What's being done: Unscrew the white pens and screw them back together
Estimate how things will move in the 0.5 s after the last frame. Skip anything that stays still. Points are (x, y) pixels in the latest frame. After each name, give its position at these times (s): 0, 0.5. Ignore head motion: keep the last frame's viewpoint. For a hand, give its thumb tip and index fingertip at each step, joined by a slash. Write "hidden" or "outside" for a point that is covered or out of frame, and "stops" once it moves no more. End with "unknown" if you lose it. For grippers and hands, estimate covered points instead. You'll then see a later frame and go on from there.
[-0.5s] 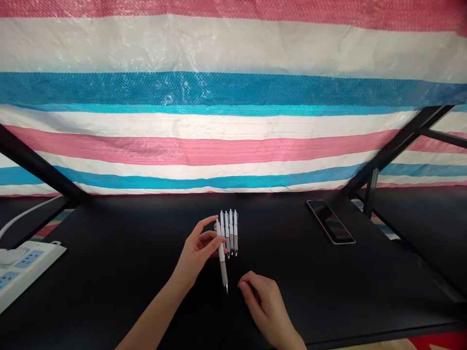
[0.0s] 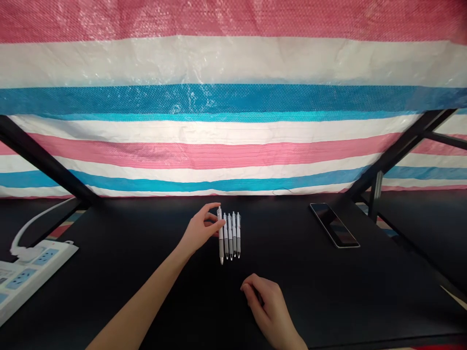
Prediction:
left hand: (224, 220)/(221, 206) (223, 266)/(229, 232)
right hand: (246, 285)/(244, 299) (250, 271)/(240, 250)

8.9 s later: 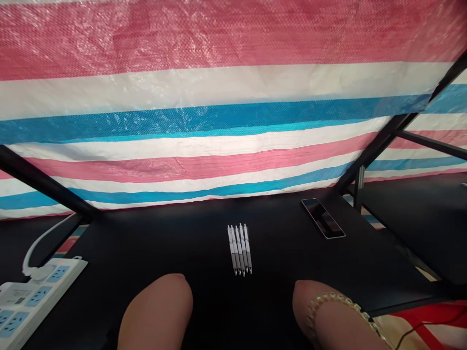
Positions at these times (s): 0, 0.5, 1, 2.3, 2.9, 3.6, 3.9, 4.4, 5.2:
white pen with grey grip: (232, 250) (232, 250) (236, 244) (235, 239) (233, 247) stops

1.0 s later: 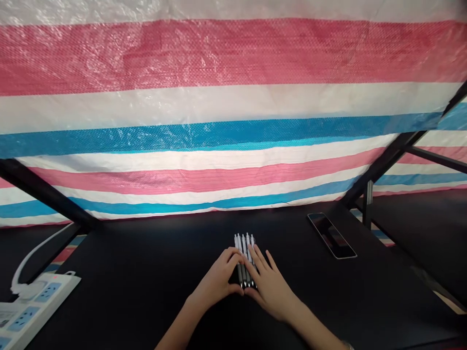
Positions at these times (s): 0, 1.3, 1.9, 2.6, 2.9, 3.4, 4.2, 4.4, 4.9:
white pen with grey grip: (239, 261) (237, 255) (235, 264) (235, 264) (235, 264) (236, 263) (237, 265) (237, 266) (227, 267)
left hand: (244, 296)/(246, 267) (233, 244)/(231, 226) (233, 242)/(236, 240) (233, 242)/(237, 238) (233, 241)/(236, 237) (234, 242)/(237, 238) (235, 241)/(237, 238) (234, 240)/(235, 237) (215, 229)/(216, 226)
right hand: (247, 288)/(241, 256) (239, 267)/(237, 281) (236, 271)/(230, 286) (238, 273)/(232, 279) (238, 273)/(232, 279) (237, 284)/(238, 287) (239, 274)/(234, 287) (237, 278)/(236, 286) (234, 302)/(238, 298)

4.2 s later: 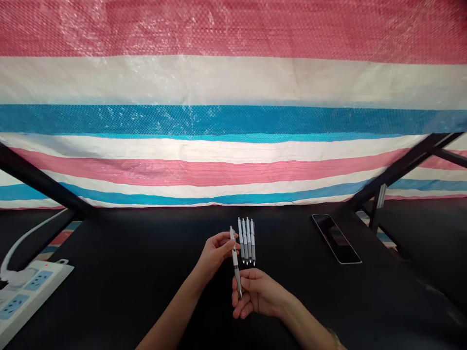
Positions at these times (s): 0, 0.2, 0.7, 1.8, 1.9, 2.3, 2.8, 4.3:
white pen with grey grip: (236, 262) (236, 262) (225, 263) (231, 259) stops
left hand: (236, 240)/(238, 237) (236, 240)/(237, 236) (215, 226)/(216, 222) (230, 239)/(231, 240) (230, 239)/(231, 240) (231, 240)/(231, 241) (231, 240)/(231, 240) (232, 238)/(229, 227)
right hand: (239, 275)/(234, 288) (237, 279)/(235, 287) (233, 306)/(237, 299) (237, 273)/(236, 281) (238, 271)/(235, 282) (236, 274)/(229, 283) (236, 275)/(233, 281) (241, 286)/(226, 279)

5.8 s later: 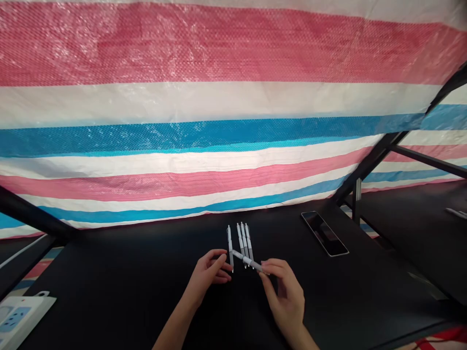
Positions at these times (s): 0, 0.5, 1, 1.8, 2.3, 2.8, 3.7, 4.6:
white pen with grey grip: (247, 261) (231, 277) (229, 278) (232, 281) (232, 279) (232, 277) (229, 279) (232, 282)
left hand: (227, 255)/(228, 253) (228, 257)/(230, 258) (227, 257)/(228, 255) (230, 259)/(230, 258) (228, 257)/(229, 255) (228, 257)/(227, 255) (216, 249)/(215, 247) (228, 263)/(228, 261)
right hand: (263, 277)/(260, 272) (240, 292)/(228, 302) (236, 293)/(229, 305) (240, 298)/(232, 305) (240, 298)/(233, 309) (241, 298)/(233, 307) (240, 320)/(240, 320) (239, 304)/(240, 316)

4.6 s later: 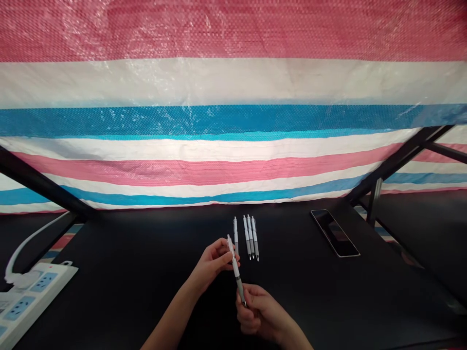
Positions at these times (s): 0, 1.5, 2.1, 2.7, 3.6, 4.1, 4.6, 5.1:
white pen with grey grip: (236, 270) (236, 264) (236, 264) (235, 268) (231, 245) stops
left hand: (234, 253)/(234, 250) (233, 249)/(232, 247) (233, 248)/(233, 238) (233, 248)/(230, 235) (231, 228)/(226, 215) (231, 247)/(230, 231) (239, 264)/(248, 256) (239, 259)/(247, 254)
right hand: (242, 292)/(242, 302) (245, 283)/(241, 293) (245, 281)/(231, 287) (246, 276)/(230, 282) (247, 279)/(233, 282) (250, 286)/(240, 278) (247, 270)/(237, 267) (252, 269)/(240, 261)

